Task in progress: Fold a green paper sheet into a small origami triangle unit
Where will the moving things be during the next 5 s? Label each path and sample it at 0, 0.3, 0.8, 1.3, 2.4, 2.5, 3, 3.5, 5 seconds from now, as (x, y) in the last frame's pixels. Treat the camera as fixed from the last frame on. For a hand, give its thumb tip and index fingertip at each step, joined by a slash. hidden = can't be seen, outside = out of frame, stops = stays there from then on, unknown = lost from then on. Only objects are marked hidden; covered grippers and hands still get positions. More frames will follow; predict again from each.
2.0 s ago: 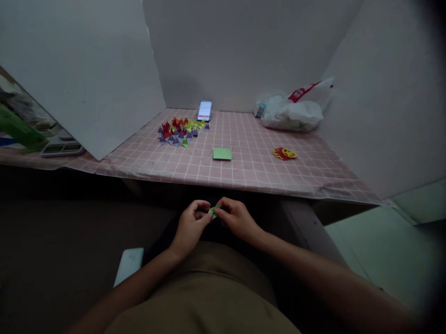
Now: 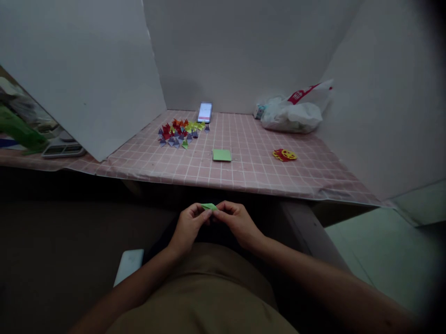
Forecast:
folded green paper: (209, 207) (209, 208) (207, 207) (211, 211) stops
left hand: (212, 210)/(211, 211) (210, 210)/(210, 212) (211, 211)/(211, 212) (214, 214)/(214, 217) (210, 210)/(209, 221) (210, 211)/(209, 221) (212, 212)/(211, 220) (216, 216)/(212, 226) (216, 216)/(213, 226)

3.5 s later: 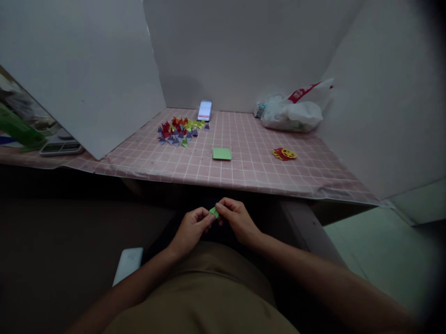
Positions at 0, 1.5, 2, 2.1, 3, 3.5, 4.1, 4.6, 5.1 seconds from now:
left hand: (216, 215)/(212, 224) (216, 214)/(213, 224) (212, 212)/(207, 222) (213, 213)/(209, 221) (207, 209)/(207, 216) (208, 210)/(207, 218) (208, 210)/(208, 216) (209, 211)/(206, 219) (209, 211)/(208, 220)
right hand: (216, 205)/(219, 215) (212, 207)/(217, 216) (216, 202)/(218, 211) (215, 204)/(218, 211) (212, 207)/(214, 215) (210, 210)/(216, 216) stops

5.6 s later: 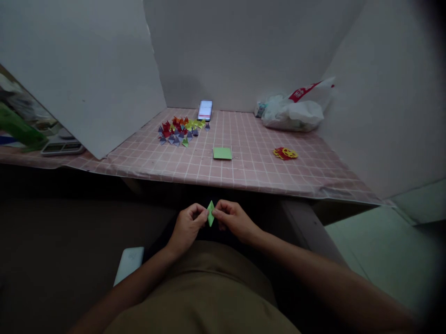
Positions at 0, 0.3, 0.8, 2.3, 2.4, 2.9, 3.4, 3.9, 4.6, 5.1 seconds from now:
folded green paper: (210, 213) (211, 211) (211, 210) (209, 216) (211, 218) (210, 220) (211, 222) (209, 223) (209, 214) (209, 214)

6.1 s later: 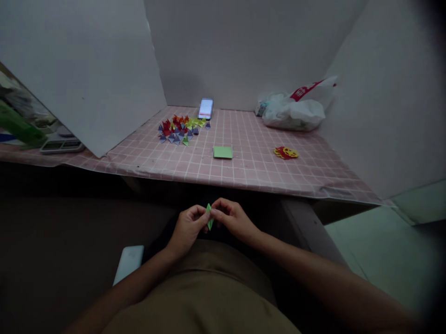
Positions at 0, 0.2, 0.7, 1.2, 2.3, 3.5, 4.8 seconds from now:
folded green paper: (210, 216) (212, 221) (214, 224) (214, 212) (209, 205) (208, 210) (210, 209)
left hand: (213, 212)/(210, 219) (216, 216)/(212, 222) (218, 220)/(214, 227) (214, 214)/(213, 221) (210, 208)/(209, 208) (208, 210)/(209, 207) (211, 214)/(207, 201)
right hand: (210, 212)/(213, 215) (210, 211)/(215, 216) (212, 207)/(218, 220) (215, 203)/(220, 212) (211, 210)/(217, 213) stops

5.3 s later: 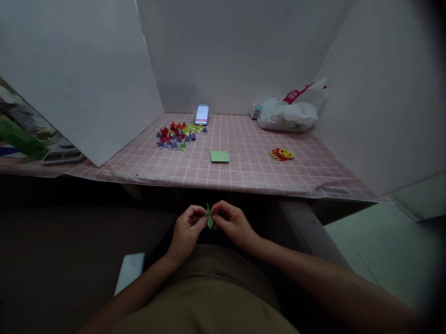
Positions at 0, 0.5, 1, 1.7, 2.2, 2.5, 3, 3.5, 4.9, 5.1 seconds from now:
left hand: (209, 217)/(206, 215) (204, 212)/(205, 211) (206, 213)/(207, 217) (206, 217)/(205, 216) (209, 218)/(213, 218) (208, 217)/(212, 219) (208, 215)/(210, 224) (212, 218)/(211, 223) (210, 218)/(209, 220) (211, 218)/(209, 226)

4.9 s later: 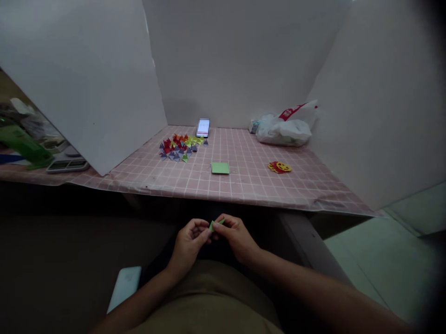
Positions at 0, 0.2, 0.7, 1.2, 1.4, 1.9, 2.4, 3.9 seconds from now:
right hand: (212, 224)/(215, 231) (211, 225)/(215, 233) (217, 215)/(215, 227) (211, 226)/(213, 229) stops

